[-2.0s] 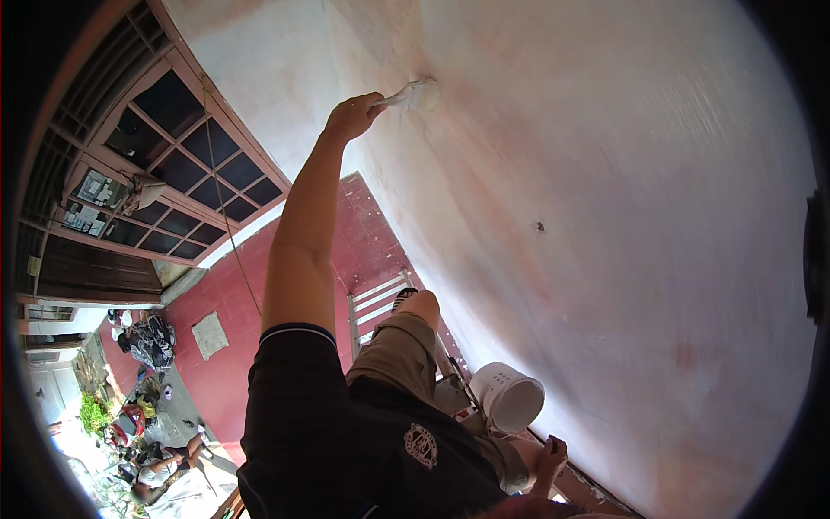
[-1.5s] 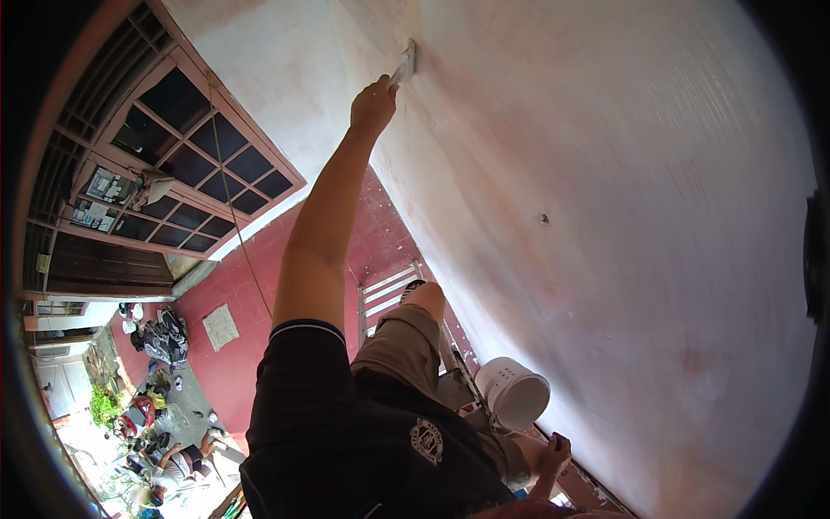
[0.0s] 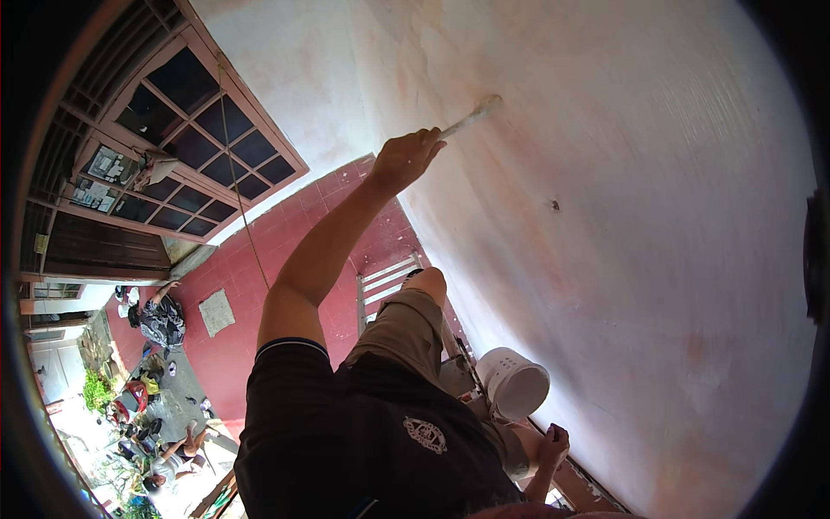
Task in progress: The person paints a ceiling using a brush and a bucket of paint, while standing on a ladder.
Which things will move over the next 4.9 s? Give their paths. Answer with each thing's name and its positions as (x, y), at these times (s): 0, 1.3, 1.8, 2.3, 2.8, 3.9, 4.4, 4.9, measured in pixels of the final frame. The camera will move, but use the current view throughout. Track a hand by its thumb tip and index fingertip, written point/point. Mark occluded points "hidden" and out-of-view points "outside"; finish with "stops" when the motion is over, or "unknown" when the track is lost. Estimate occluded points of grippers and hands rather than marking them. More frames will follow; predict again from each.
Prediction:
wide white paintbrush: (473, 115) (428, 112) (467, 188) (417, 98) (477, 217) (504, 278) (523, 393) (515, 377)
left hand: (442, 141)/(435, 133) (419, 134)/(410, 137) (438, 190)/(435, 184) (409, 111)/(401, 114) (452, 226)/(444, 223) (488, 290)/(478, 286) (517, 388)/(513, 382) (513, 373)/(508, 377)

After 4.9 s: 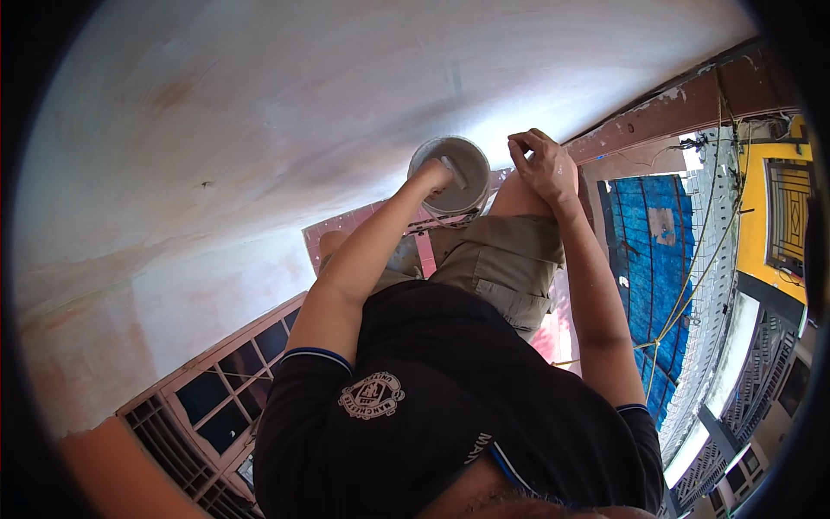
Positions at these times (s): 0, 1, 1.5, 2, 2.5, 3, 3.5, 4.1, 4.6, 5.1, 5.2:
wide white paintbrush: (451, 171) (455, 178) (449, 178) (368, 184) (242, 228) (211, 237) (225, 217) (240, 208) (214, 210) (310, 160) (303, 161)
left hand: (446, 173)/(448, 181) (455, 172)/(449, 184) (434, 180)/(432, 192) (346, 212)/(357, 206) (247, 249)/(244, 246) (217, 254)/(216, 254) (246, 228)/(243, 231) (241, 230)/(237, 229) (240, 216)/(237, 223) (320, 198)/(313, 196) (304, 194)/(298, 192)

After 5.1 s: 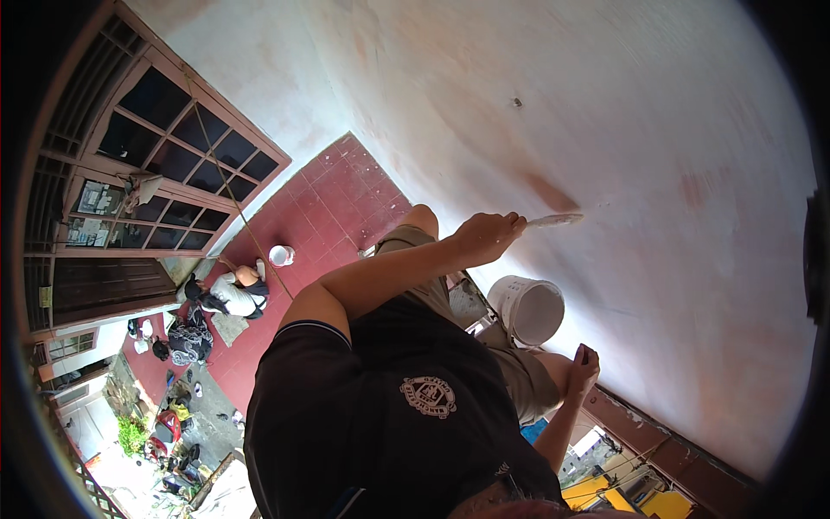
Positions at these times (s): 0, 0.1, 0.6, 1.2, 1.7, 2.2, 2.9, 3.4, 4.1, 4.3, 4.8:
wide white paintbrush: (551, 219) (543, 206) (386, 109) (501, 239) (540, 304) (542, 307) (544, 313) (544, 322) (540, 311) stops
left hand: (516, 233)/(514, 224) (508, 210)/(507, 202) (379, 124)/(369, 125) (485, 245)/(480, 250) (528, 306)/(519, 310) (530, 311)/(522, 311) (537, 319)/(533, 306) (537, 327)/(533, 313) (536, 310)/(529, 306) (532, 314)/(527, 311) (534, 314)/(530, 314)

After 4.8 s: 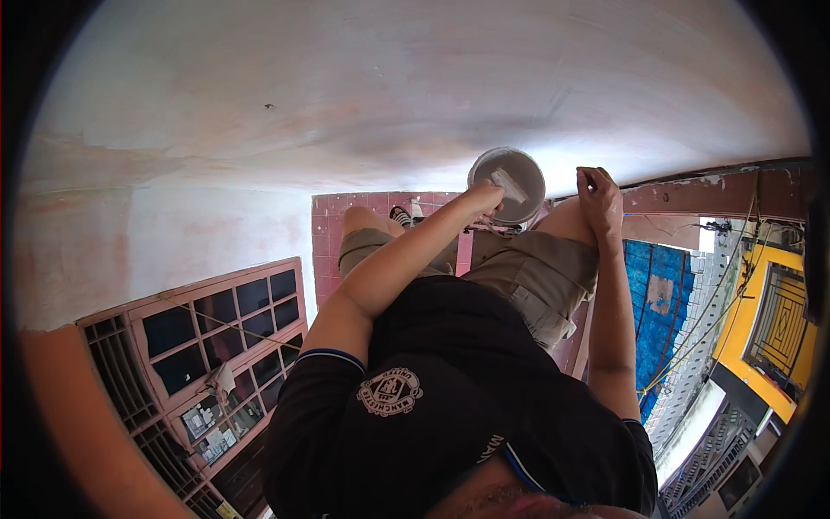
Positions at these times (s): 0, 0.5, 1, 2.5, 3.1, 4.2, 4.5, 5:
wide white paintbrush: (506, 187) (496, 179) (394, 154) (520, 79) (523, 102) (526, 166) (491, 174) (507, 180)
left hand: (502, 190)/(503, 192) (480, 192)/(474, 184) (420, 210)/(396, 183) (375, 200)/(375, 202) (371, 203)/(373, 206) (377, 200)/(377, 202) (366, 206)/(366, 209) (368, 200)/(368, 204)
right hand: (583, 169)/(582, 168) (582, 170)/(582, 166) (455, 197)/(447, 199) (489, 95)/(477, 108) (541, 132)/(521, 146) (531, 190)/(531, 201) (508, 191)/(519, 186) (521, 189)/(521, 188)

